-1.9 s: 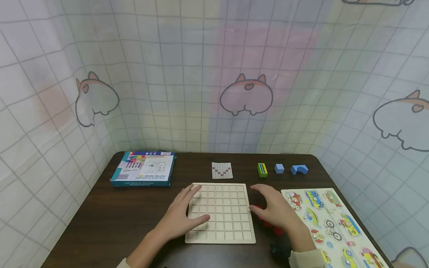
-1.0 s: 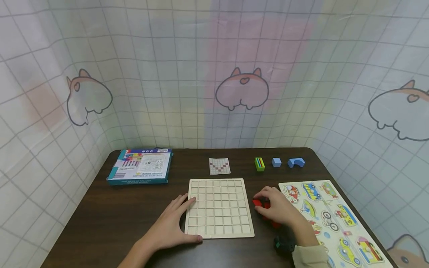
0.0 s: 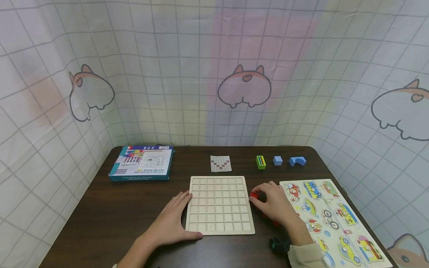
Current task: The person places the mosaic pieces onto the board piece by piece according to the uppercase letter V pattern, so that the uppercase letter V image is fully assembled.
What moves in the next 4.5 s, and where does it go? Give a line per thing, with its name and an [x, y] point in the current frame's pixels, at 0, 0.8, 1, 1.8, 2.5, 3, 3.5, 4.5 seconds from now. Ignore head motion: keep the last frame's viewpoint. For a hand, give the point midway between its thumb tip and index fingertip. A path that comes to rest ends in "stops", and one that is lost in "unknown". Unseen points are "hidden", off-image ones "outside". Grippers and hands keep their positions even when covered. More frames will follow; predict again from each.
red square mosaic tile: [253, 195] [237, 203] [231, 206] [218, 217] stops
right hand: [249, 194] [233, 202] [227, 204] [216, 214] [216, 215] [217, 213] [227, 206] [254, 201]

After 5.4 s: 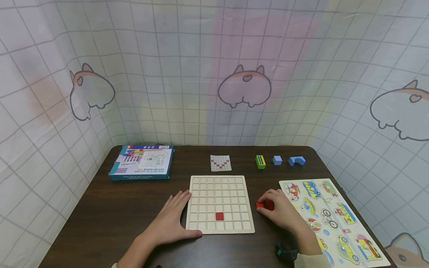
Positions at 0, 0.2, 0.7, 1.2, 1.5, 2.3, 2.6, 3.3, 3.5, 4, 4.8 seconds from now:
red square mosaic tile: [259, 205] [259, 204] [255, 204] [244, 204] [235, 205] [219, 207] [213, 208] stops
right hand: [254, 203] [254, 202] [250, 201] [239, 202] [231, 203] [217, 206] [211, 206] [209, 205] [209, 206] [215, 203] [246, 196]

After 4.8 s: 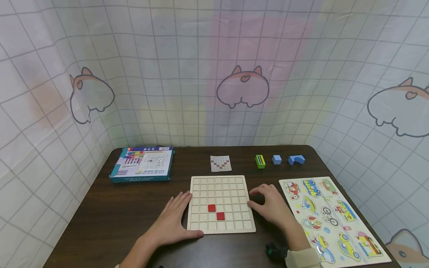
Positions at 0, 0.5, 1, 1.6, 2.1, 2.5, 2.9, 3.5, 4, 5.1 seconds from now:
red square mosaic tile: [270, 202] [270, 202] [269, 203] [265, 200] [257, 200] [246, 198] [234, 198] [213, 201] [204, 200] [204, 201]
right hand: [247, 196] [261, 195] [263, 200] [259, 198] [251, 197] [241, 196] [230, 196] [210, 199] [202, 198] [209, 198]

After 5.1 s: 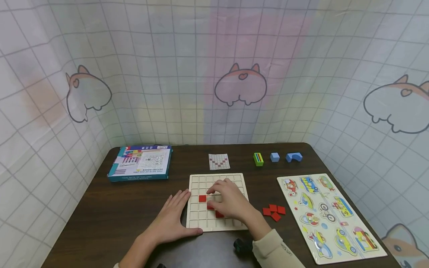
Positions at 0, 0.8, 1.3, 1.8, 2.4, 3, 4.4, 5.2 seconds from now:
red square mosaic tile: [267, 211] [267, 211] [267, 211] [267, 210] [261, 208] [248, 203] [210, 194] [196, 191]
right hand: [207, 196] [245, 203] [257, 207] [260, 208] [255, 205] [243, 200] [207, 193] [194, 190]

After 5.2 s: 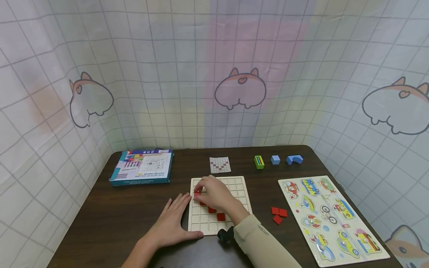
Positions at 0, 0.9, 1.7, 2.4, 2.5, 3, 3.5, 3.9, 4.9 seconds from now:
red square mosaic tile: [278, 219] [278, 219] [278, 219] [278, 219] [278, 219] [278, 219] [278, 219] [274, 217] [261, 217]
right hand: [195, 193] [194, 193] [206, 197] [230, 202] [234, 203] [255, 209] [270, 210] [269, 211] [257, 216]

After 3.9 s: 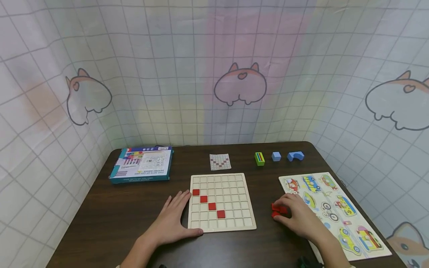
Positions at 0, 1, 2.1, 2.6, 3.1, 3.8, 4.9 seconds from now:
red square mosaic tile: [275, 214] [261, 215] [234, 206] [229, 206] stops
right hand: [269, 209] [257, 213] [230, 204] [226, 204] [225, 204] [245, 201] [269, 204]

